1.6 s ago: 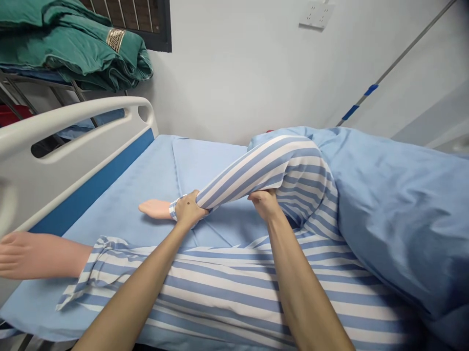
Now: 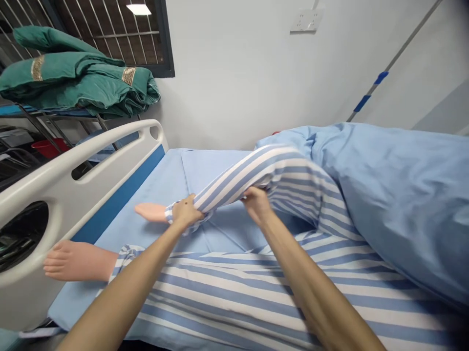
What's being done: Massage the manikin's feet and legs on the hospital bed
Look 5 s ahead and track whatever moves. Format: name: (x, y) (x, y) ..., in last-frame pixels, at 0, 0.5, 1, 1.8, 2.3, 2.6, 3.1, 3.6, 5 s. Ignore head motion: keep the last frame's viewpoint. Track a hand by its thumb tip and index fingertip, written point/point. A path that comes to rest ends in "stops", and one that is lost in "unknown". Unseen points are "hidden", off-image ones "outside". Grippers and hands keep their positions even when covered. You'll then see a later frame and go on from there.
manikin leg in striped pajamas: (253, 172) (266, 167) (244, 181) (230, 202) (265, 163) (264, 164) (235, 195) (230, 205) (230, 213)
left hand: (201, 216)/(196, 204) (218, 214)/(209, 205) (192, 220)/(186, 209) (167, 222)/(167, 212) (217, 213)/(210, 204) (216, 214)/(209, 205) (167, 214)/(167, 206) (159, 208)/(163, 198) (186, 220)/(193, 197)
right hand: (246, 194)/(244, 190) (256, 191)/(257, 184) (234, 203)/(236, 200) (218, 213)/(218, 211) (261, 181)/(263, 174) (259, 183)/(260, 174) (223, 207)/(221, 206) (213, 217)/(211, 217) (203, 232)/(201, 233)

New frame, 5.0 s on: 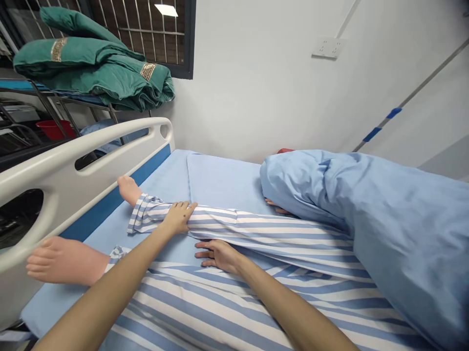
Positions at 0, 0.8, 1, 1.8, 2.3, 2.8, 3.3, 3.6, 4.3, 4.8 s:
manikin leg in striped pajamas: (233, 227) (228, 227) (231, 225) (229, 230) (222, 225) (214, 217) (213, 226) (211, 227) (220, 230) (220, 230)
manikin leg in striped pajamas: (216, 314) (216, 314) (216, 314) (216, 314) (216, 314) (216, 314) (216, 314) (216, 314) (216, 314) (219, 291)
left hand: (186, 228)/(197, 204) (178, 229)/(185, 211) (178, 230)/(184, 212) (177, 231)/(184, 212) (163, 225)/(169, 210) (155, 206)/(163, 198) (156, 222)/(164, 208) (139, 241)/(148, 218) (92, 301)/(93, 295) (65, 301)/(76, 297)
right hand: (204, 245)/(201, 245) (206, 256)/(202, 247) (215, 232)/(212, 231) (225, 216)/(222, 217) (214, 236)/(218, 213) (190, 226)/(190, 197) (171, 235)/(177, 214) (154, 229)/(160, 213) (134, 237)/(138, 217) (127, 316)/(144, 283)

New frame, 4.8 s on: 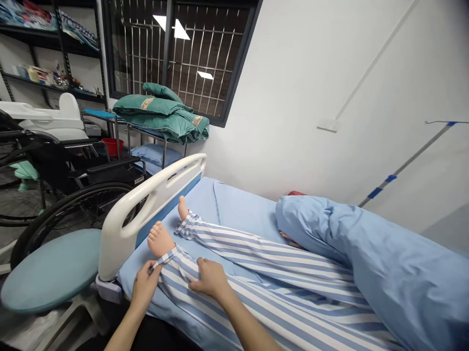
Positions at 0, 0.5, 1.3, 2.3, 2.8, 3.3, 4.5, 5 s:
manikin leg in striped pajamas: (242, 302) (243, 303) (245, 306) (247, 293) (253, 299) (305, 272) (279, 286) (255, 308)
left hand: (161, 262)/(160, 264) (169, 271)/(168, 263) (189, 274)/(195, 263) (189, 266)/(198, 255) (186, 280)/(198, 263) (246, 295)/(247, 270) (209, 277)/(217, 260) (183, 277)/(197, 265)
right hand: (192, 285)/(199, 268) (191, 285)/(199, 267) (194, 280)/(199, 264) (270, 339)/(262, 329) outside/(281, 341) outside/(396, 318) (329, 349)/(316, 329) (265, 345)/(263, 339)

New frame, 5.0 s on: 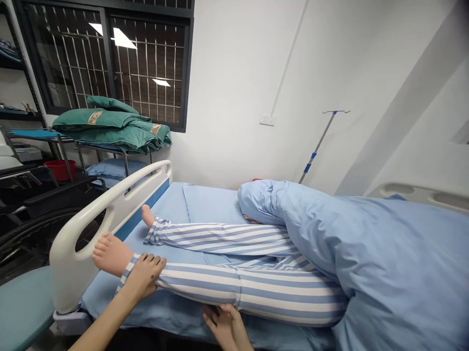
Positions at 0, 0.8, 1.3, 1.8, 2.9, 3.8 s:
manikin leg in striped pajamas: (231, 288) (266, 250) (263, 253) (237, 279) (265, 256) (244, 283)
left hand: (152, 279)/(165, 264) (210, 276)/(210, 262) (201, 278)/(203, 264) (156, 271)/(168, 256) (205, 281)/(206, 263) (154, 276)/(164, 261)
right hand: (223, 306)/(223, 302) (284, 276)/(268, 253) (276, 281)/(276, 282) (233, 300)/(230, 297) (283, 290)/(271, 260) (240, 305)/(239, 304)

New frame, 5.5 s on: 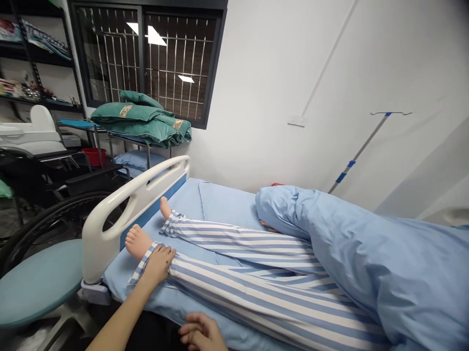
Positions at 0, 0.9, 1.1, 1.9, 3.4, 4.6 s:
manikin leg in striped pajamas: (234, 294) (219, 284) stops
left hand: (165, 265)/(175, 255) (144, 278)/(148, 270) (145, 276)/(149, 270) (133, 272)/(147, 265) (124, 281)/(140, 262) (172, 249)/(176, 251)

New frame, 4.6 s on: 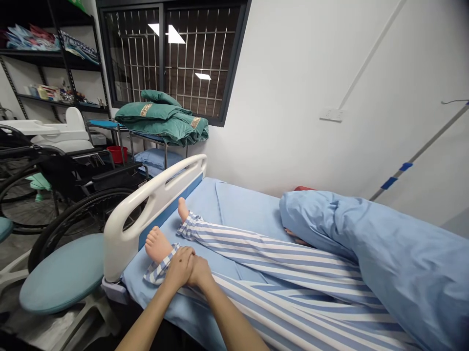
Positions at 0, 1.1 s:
manikin leg in striped pajamas: (245, 304) (277, 346)
left hand: (190, 255)/(195, 258) (249, 317)/(255, 306)
right hand: (183, 274)/(183, 264) (212, 283)/(217, 274)

